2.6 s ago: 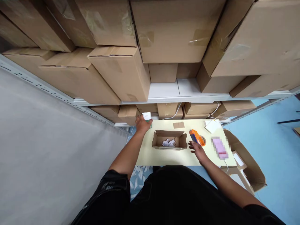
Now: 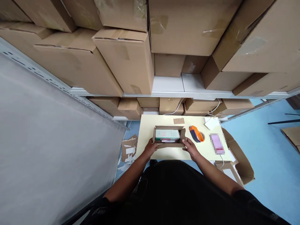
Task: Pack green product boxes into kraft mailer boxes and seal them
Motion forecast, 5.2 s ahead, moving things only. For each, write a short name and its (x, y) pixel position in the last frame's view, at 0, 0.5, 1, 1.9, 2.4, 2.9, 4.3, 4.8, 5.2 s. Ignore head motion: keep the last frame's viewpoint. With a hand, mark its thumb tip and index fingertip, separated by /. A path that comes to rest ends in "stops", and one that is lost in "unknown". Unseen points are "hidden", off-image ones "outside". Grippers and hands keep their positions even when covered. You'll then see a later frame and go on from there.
kraft mailer box: (169, 137) (170, 139) (171, 143) outside outside outside outside outside (153, 180)
green product box: (167, 134) (168, 135) (164, 138) (124, 198) outside outside outside (126, 207) (152, 162)
handful of white filler paper: hidden hidden hidden hidden hidden outside outside outside (146, 177)
left hand: (158, 145)/(157, 139) (159, 144)/(157, 142) (162, 156)/(158, 151) outside outside outside outside outside (136, 194)/(136, 184)
right hand: (182, 140)/(181, 138) (181, 139)/(182, 137) (179, 135)/(178, 134) (136, 201)/(136, 189) outside outside outside (140, 217)/(140, 206) (169, 166)/(167, 160)

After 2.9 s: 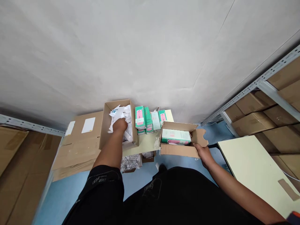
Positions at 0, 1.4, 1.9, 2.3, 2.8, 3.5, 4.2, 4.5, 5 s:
kraft mailer box: (180, 139) (184, 137) (207, 143) (245, 156) (269, 170) (279, 169) (276, 170) (277, 170) (273, 168)
green product box: (176, 136) (183, 135) (210, 141) (248, 156) (274, 170) (285, 168) (283, 169) (283, 169) hidden
handful of white filler paper: (120, 119) (176, 135) (202, 138) (241, 151) (267, 162) (277, 161) hidden hidden hidden
left hand: (127, 123)/(126, 122) (166, 137)/(165, 131) (195, 136)/(192, 134) (235, 146)/(230, 144) (262, 156)/(257, 153) (268, 155)/(272, 152) (268, 158)/(269, 154) (269, 159)/(279, 150) (268, 157)/(268, 155)
right hand: (193, 143)/(194, 140) (199, 142)/(197, 140) (225, 153)/(223, 151) (263, 174)/(260, 170) (288, 193)/(282, 189) (298, 194)/(297, 192) (293, 192)/(290, 189) (290, 190)/(292, 191) (289, 190)/(292, 186)

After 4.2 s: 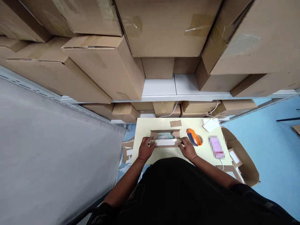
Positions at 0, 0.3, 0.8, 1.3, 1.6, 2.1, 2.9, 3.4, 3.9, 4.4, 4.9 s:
orange and blue tape dispenser: (194, 137) (194, 137) (194, 137) (193, 136) (193, 134) (172, 135) (168, 138) stops
left hand: (155, 143)/(153, 138) (156, 142)/(151, 129) (154, 141)/(153, 137) (154, 138)/(152, 137) (152, 138)/(152, 137) (153, 139)/(154, 138) (157, 136)/(157, 138) (143, 138)/(145, 139) (143, 138)/(144, 139) (150, 140)/(148, 133) (163, 147)/(160, 129)
right hand: (179, 144)/(178, 140) (178, 142)/(180, 138) (178, 143)/(177, 135) (190, 141)/(192, 138) (194, 140)/(194, 141) (174, 136)/(178, 140) (168, 137)/(172, 139) (170, 137)/(174, 140) stops

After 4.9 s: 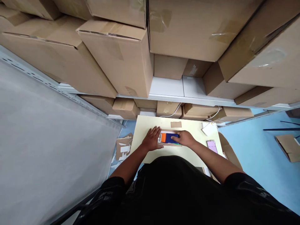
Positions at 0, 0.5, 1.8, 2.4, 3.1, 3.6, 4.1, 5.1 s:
orange and blue tape dispenser: (170, 138) (190, 137) (188, 137) (190, 138) (193, 136) (193, 136) (191, 135) (195, 148)
left hand: (163, 147)/(162, 129) (163, 146)/(162, 129) (163, 146)/(162, 129) (163, 147)/(162, 129) (146, 137)/(150, 134) (153, 140)/(154, 137) unknown
right hand: (172, 137)/(176, 139) (191, 136)/(199, 139) (186, 137)/(191, 138) (193, 138)/(194, 142) (184, 148)/(182, 138) (178, 142)/(178, 141) (190, 139)/(192, 138) (195, 154)/(197, 151)

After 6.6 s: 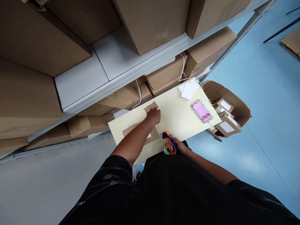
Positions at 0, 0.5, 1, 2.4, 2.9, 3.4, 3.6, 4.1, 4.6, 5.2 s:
orange and blue tape dispenser: (170, 143) (169, 143) (169, 143) (159, 118) (154, 118) (167, 133) (175, 144) (168, 132) (153, 117) (170, 140)
left hand: (158, 122)/(159, 115) (140, 143)/(142, 131) (129, 152)/(138, 138) (156, 146)/(153, 129) (160, 146)/(154, 130) (160, 144)/(153, 129) (161, 142)/(153, 128) (158, 145)/(149, 129) (149, 137)/(138, 125) (151, 132)/(138, 123)

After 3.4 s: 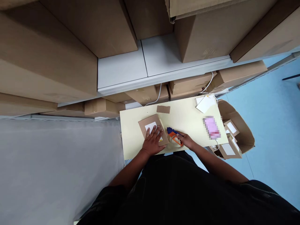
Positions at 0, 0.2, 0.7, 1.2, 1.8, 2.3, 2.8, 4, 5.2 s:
kraft mailer box: (153, 131) (154, 131) (150, 132) (147, 128) (148, 126) (153, 127) (151, 125) (148, 131) (149, 131)
orange and blue tape dispenser: (175, 137) (180, 150) (175, 137) (166, 118) (176, 145) (169, 124) hidden (169, 124) (176, 148)
left hand: (165, 146)/(163, 130) (166, 145)/(163, 129) (163, 146)/(159, 129) (157, 136)/(150, 122) (159, 132)/(150, 120) (161, 142)/(154, 127) (158, 140)/(153, 125) stops
right hand: (176, 134)/(174, 132) (180, 147)/(177, 142) (176, 134)/(175, 131) (167, 116)/(167, 116) (175, 142)/(173, 138) (170, 123)/(169, 120) unknown

